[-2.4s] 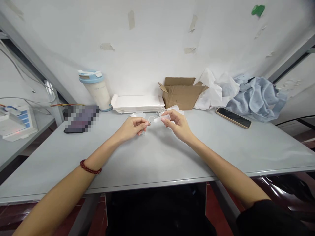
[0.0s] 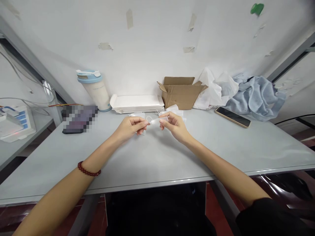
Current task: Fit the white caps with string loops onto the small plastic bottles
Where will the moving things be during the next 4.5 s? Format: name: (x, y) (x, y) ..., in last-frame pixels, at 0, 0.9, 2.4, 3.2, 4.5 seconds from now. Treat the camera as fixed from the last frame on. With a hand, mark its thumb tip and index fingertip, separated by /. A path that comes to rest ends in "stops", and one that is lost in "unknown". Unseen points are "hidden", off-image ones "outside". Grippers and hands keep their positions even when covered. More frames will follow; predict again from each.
small plastic bottle with white cap and string loop: (157, 122) (137, 107) hidden hidden hidden
left hand: (150, 123)/(149, 127) (128, 110)/(129, 114) (147, 123)/(149, 121) (151, 124)/(151, 127) (152, 124)/(152, 128)
right hand: (159, 120)/(159, 119) (161, 124)/(159, 115) (165, 126)/(163, 122) (164, 117)/(162, 121) (162, 118)/(163, 123)

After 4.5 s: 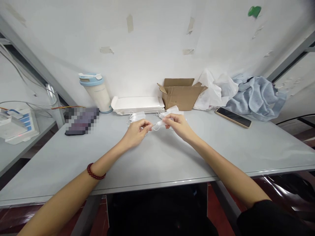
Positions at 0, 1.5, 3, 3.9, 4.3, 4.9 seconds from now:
small plastic bottle with white cap and string loop: (162, 123) (160, 125) (159, 123) (135, 108) (135, 109) (137, 112)
left hand: (152, 126)/(152, 129) (154, 127)/(153, 132) (151, 124)/(150, 129) (125, 110)/(126, 112) (126, 108)/(127, 109) (128, 112)/(131, 110)
right hand: (163, 119)/(163, 124) (159, 122)/(159, 126) (160, 118)/(161, 124) (163, 126)/(161, 119) (164, 123)/(162, 118) (167, 121)/(163, 121)

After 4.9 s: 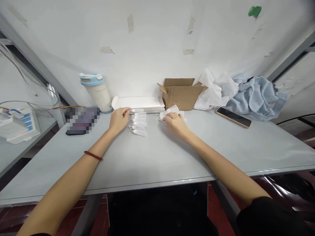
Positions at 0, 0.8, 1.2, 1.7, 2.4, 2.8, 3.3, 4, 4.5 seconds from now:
small plastic bottle with white cap and string loop: (166, 117) (161, 118) (162, 119) (162, 120) (161, 122) stops
left hand: (129, 112)/(131, 110) (147, 121)/(149, 121) (150, 123)/(151, 127) (152, 124)/(153, 128) (152, 125)/(153, 130) (153, 128)/(154, 132) stops

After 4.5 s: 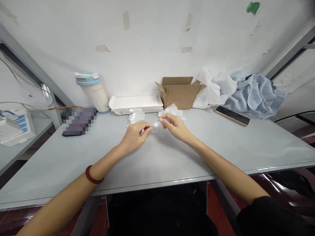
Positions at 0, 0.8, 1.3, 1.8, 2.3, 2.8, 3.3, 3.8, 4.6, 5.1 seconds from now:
small plastic bottle with white cap and string loop: (159, 123) (159, 123) (157, 123) (139, 109) (138, 112) (138, 112) hidden hidden hidden hidden
left hand: (151, 128)/(152, 131) (152, 129)/(154, 126) (150, 126)/(151, 129) (130, 113)/(131, 116) (126, 115)/(131, 113) (129, 116)/(132, 112) (137, 118)/(140, 115) (147, 123)/(148, 120) (151, 124)/(151, 128) (152, 124)/(150, 130)
right hand: (160, 119)/(159, 123) (159, 117)/(160, 122) (159, 118)/(159, 123) (165, 117)/(164, 113) (170, 116)/(168, 113) (164, 121)/(161, 120) (165, 118)/(161, 115) (165, 112)/(165, 113) (163, 113)/(166, 120) (163, 112)/(166, 120)

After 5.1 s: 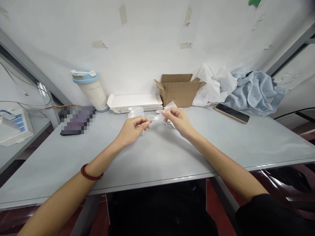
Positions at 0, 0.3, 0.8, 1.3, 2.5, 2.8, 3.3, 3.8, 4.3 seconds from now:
small plastic bottle with white cap and string loop: (160, 117) (160, 117) (160, 118) (157, 122) (159, 120) (158, 121) (158, 123) (155, 120) (138, 114)
left hand: (151, 122)/(149, 128) (151, 123)/(149, 128) (150, 123)/(149, 128) (150, 124)/(149, 128) (148, 120)/(149, 127) (151, 124)/(149, 129) (151, 125)/(150, 131) (147, 121)/(146, 126) (130, 115)/(130, 119)
right hand: (162, 110)/(165, 119) (162, 110)/(165, 119) (160, 113)/(162, 118) (157, 117)/(158, 122) (160, 113)/(162, 122) (159, 114)/(161, 123) (158, 115)/(161, 125) (159, 115)/(158, 115) (161, 121)/(160, 114)

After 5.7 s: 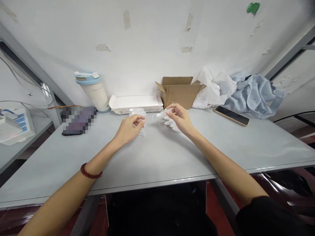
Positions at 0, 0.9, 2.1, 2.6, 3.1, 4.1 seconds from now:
small plastic bottle with white cap and string loop: (162, 114) (160, 118) (160, 118) (158, 121) (158, 123) (158, 120)
left hand: (145, 121)/(146, 120) (151, 126)/(152, 130) (152, 126)/(152, 130) (150, 127)/(151, 131) (150, 128)/(151, 133) (150, 126)/(151, 125)
right hand: (167, 111)/(167, 111) (164, 114)/(165, 115) (165, 114)/(166, 115) (162, 117)/(162, 119) (160, 118)/(159, 121) (161, 118)/(159, 117)

